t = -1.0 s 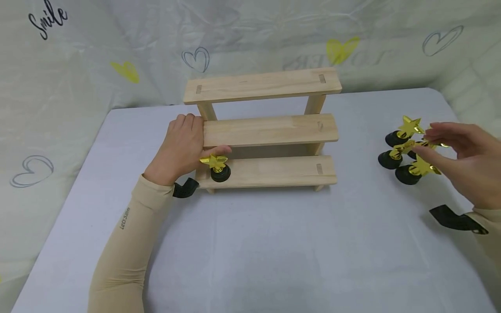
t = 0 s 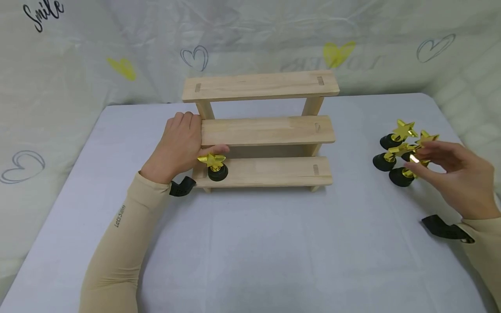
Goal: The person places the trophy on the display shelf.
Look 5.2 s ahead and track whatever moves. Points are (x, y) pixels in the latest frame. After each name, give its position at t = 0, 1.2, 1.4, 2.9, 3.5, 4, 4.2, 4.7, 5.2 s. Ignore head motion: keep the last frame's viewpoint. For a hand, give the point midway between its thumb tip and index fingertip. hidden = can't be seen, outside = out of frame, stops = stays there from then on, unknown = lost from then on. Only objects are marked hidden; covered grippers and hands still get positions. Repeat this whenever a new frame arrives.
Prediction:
gold star trophy with black base: (408, 172) (409, 172) (409, 172) (405, 173) (404, 175) (402, 175) (402, 176) (401, 176) (391, 178)
right hand: (425, 157) (413, 175) (411, 175) (411, 178) (410, 180) (405, 179) (405, 180) (406, 182) (396, 182)

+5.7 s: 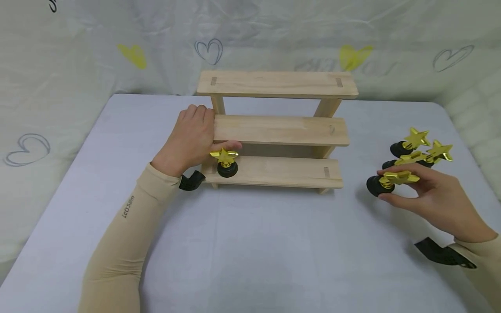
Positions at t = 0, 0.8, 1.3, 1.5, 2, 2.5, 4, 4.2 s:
gold star trophy with black base: (388, 181) (360, 174) (337, 168) (328, 168) (318, 167) stops
right hand: (390, 185) (365, 180) (343, 174) (334, 174) (322, 173) (322, 172) (329, 171) (338, 171)

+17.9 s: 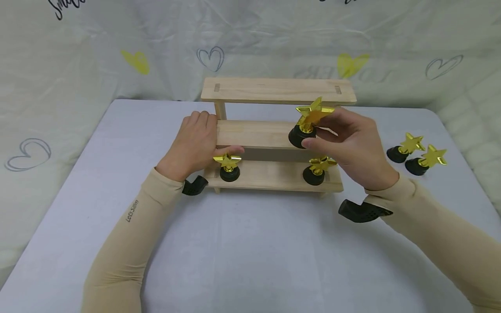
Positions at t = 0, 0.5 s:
gold star trophy with black base: (308, 124) (289, 123)
right hand: (314, 131) (295, 130)

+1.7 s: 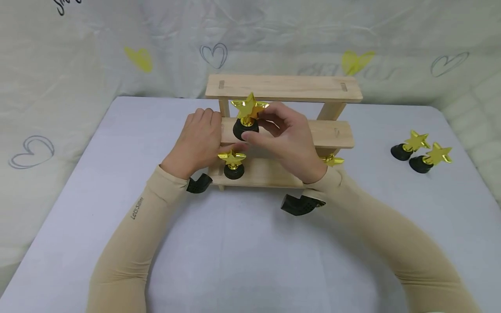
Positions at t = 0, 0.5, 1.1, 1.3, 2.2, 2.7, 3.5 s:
gold star trophy with black base: (247, 118) (240, 120) (234, 122) stops
right hand: (256, 128) (247, 128) (241, 129) (242, 128) (241, 123) (241, 124) (251, 113)

